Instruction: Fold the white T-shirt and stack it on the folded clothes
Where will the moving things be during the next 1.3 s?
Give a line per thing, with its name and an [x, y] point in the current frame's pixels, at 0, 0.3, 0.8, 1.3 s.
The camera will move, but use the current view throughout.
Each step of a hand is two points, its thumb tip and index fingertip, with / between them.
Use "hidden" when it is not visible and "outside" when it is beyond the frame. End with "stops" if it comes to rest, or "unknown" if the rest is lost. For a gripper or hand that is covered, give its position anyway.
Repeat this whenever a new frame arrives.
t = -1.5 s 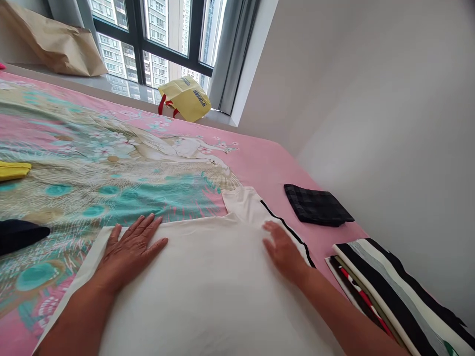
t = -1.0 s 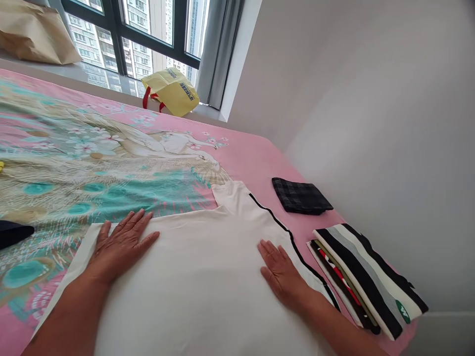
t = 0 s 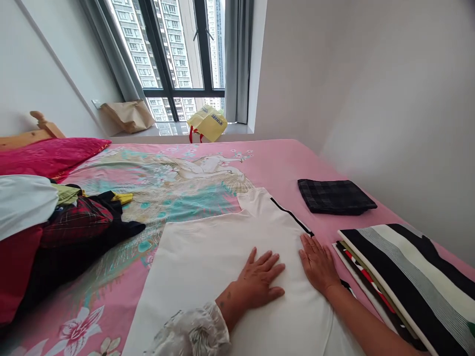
left hand: [287, 294]/[288, 264] [188, 237]/[181, 224] [251, 288]/[252, 256] [189, 289]/[186, 264]

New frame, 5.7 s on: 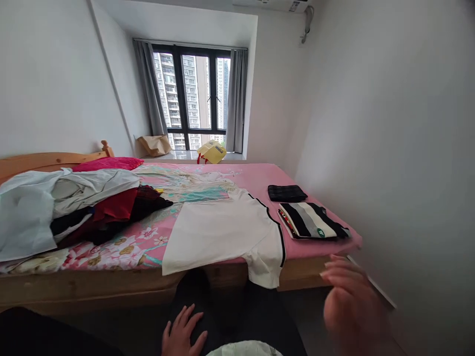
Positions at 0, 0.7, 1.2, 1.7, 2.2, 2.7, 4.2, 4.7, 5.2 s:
white T-shirt with black trim: [221, 227] [225, 228] [227, 227] [226, 227] [228, 228] [224, 228] [221, 207] [223, 213] [224, 212]
left hand: [202, 332]/[203, 315] [202, 326]/[203, 312] [221, 298]/[220, 293] unknown

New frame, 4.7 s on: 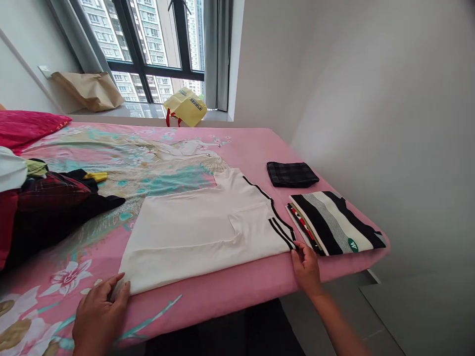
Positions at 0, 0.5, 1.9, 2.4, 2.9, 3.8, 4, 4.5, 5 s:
left hand: [126, 282]/[123, 275] [128, 287]/[126, 277] [182, 280]/[197, 271] [208, 272]/[204, 252] [159, 272]/[153, 252] [141, 279]/[127, 265] [154, 282]/[156, 260] [191, 265]/[187, 245] [192, 265]/[188, 244]
right hand: [294, 249]/[294, 241] [295, 246]/[295, 239] [270, 257]/[260, 251] [263, 250]/[258, 239] [262, 251]/[260, 236] [267, 250]/[265, 238] [267, 249]/[264, 237] [237, 244]/[235, 227] [234, 230]/[242, 211]

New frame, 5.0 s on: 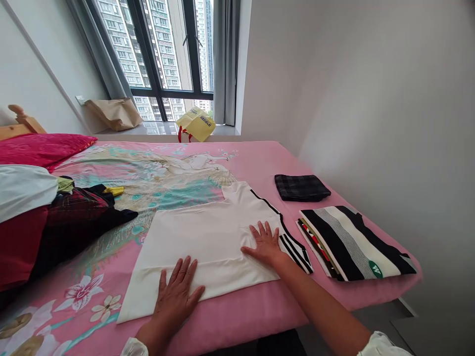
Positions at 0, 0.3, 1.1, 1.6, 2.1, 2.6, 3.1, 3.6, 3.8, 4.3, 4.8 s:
white T-shirt with black trim: [212, 245] [212, 245] [212, 245] [210, 241] [209, 239] [222, 258] [221, 261] [222, 260] [223, 259] [222, 257] [224, 251]
left hand: [199, 285]/[195, 261] [201, 268]/[197, 248] [162, 217]/[158, 213] [164, 216]/[167, 211] [159, 216]/[160, 218] [148, 265]/[156, 263] [147, 267]/[154, 265] [161, 276]/[165, 259] [160, 275]/[164, 259] [222, 265]/[227, 251] [241, 253]/[250, 246]
right hand: [242, 247]/[251, 226] [243, 245]/[250, 226] [254, 208]/[257, 202] [241, 192]/[247, 186] [250, 183]/[251, 181] [276, 247]/[276, 241] [276, 240]/[275, 238] [271, 248]/[269, 250] [274, 259]/[266, 260] [281, 258]/[272, 253] [289, 249]/[280, 243]

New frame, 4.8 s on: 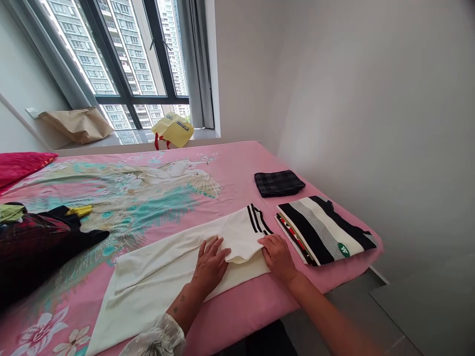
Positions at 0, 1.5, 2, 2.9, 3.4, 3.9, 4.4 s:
left hand: [221, 259]/[229, 250] [110, 292]/[124, 272] [178, 258]/[185, 244] [215, 243]/[219, 234] [233, 246]/[231, 233] [233, 246]/[231, 233] [237, 248]/[230, 231]
right hand: [267, 247]/[258, 243] [216, 245]/[210, 240] [217, 235]/[214, 235] [256, 210]/[255, 210] [247, 206]/[247, 211] [252, 205]/[251, 201] [241, 222]/[246, 210]

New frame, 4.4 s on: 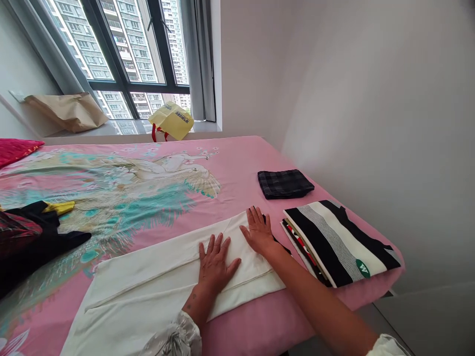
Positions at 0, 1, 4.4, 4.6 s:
left hand: [236, 259]/[230, 239] [58, 341]/[61, 336] [294, 312]/[280, 267] [285, 319]/[280, 283]
right hand: [242, 228]/[249, 213] [253, 295]/[252, 272] outside outside

